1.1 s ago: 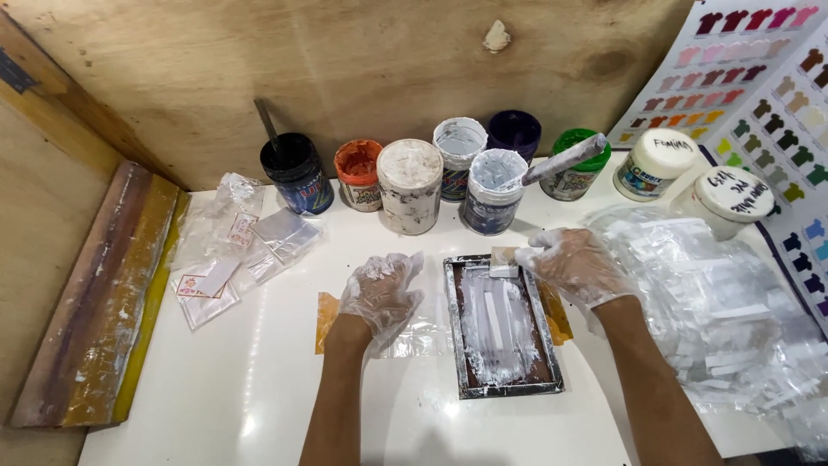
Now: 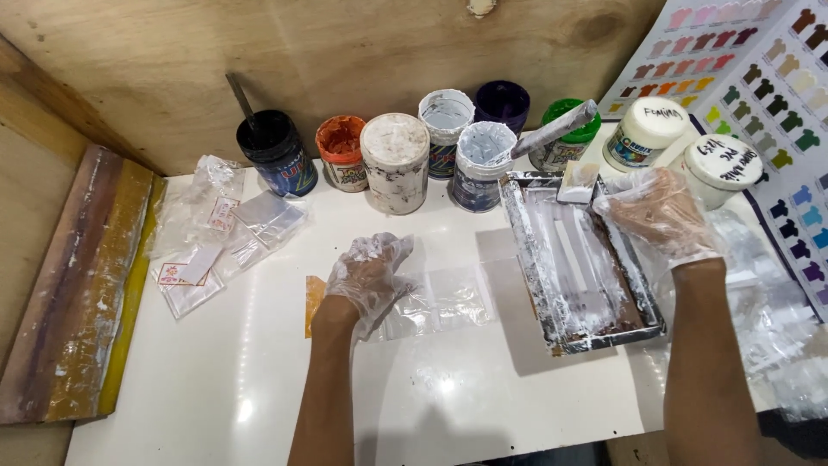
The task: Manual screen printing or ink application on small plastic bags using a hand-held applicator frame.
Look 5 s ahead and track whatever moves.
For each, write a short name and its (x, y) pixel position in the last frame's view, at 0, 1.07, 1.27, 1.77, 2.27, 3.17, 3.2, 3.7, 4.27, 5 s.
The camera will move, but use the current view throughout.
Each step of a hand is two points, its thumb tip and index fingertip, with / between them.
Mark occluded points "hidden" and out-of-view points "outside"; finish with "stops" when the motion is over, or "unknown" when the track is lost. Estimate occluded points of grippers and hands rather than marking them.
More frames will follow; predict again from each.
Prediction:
ink-stained screen printing frame: (580, 263) (451, 407) (450, 400) stops
small wooden squeegee: (578, 184) (380, 383) stops
strip of clear plastic bags: (442, 299) (442, 299) (442, 299) (413, 301) (423, 280) (424, 231) (427, 230) (486, 234) (555, 228) (721, 210)
left hand: (413, 283)/(408, 238) (373, 257)/(358, 252) (370, 265)/(358, 254) (384, 285)/(373, 268) (383, 258)/(382, 261) (399, 208)/(404, 215) (399, 208)/(404, 216) (436, 230)/(440, 236) (507, 247)/(509, 248) (680, 243)/(667, 244)
right hand: (608, 204)/(611, 208) (416, 362)/(419, 350) (401, 366)/(401, 348) (494, 212)/(451, 204) (514, 210)/(478, 210) (471, 223)/(430, 219) (483, 217)/(434, 212) (574, 216)/(510, 180) (629, 209)/(563, 166) (741, 118)/(706, 115)

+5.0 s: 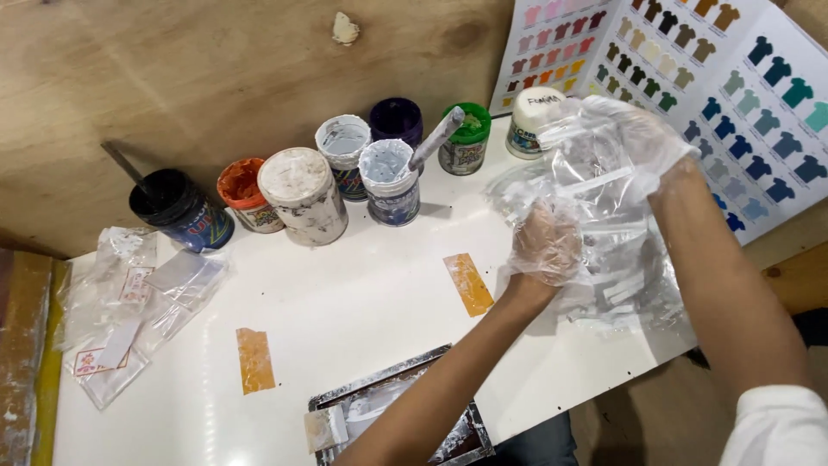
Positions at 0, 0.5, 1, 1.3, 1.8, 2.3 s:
strip of clear plastic bags: (593, 184) (583, 201) (574, 204) (575, 209) (575, 210) (566, 203)
left hand: (575, 218)/(566, 221) (592, 224)/(600, 244) (587, 233)/(587, 242) (582, 239)/(579, 242) (579, 246)/(570, 233) (605, 248)/(593, 207)
right hand: (594, 98)/(567, 100) (541, 130)/(542, 113) (543, 154)/(555, 144) (540, 154)/(564, 140) (574, 135)/(574, 109) (677, 30)/(617, 56)

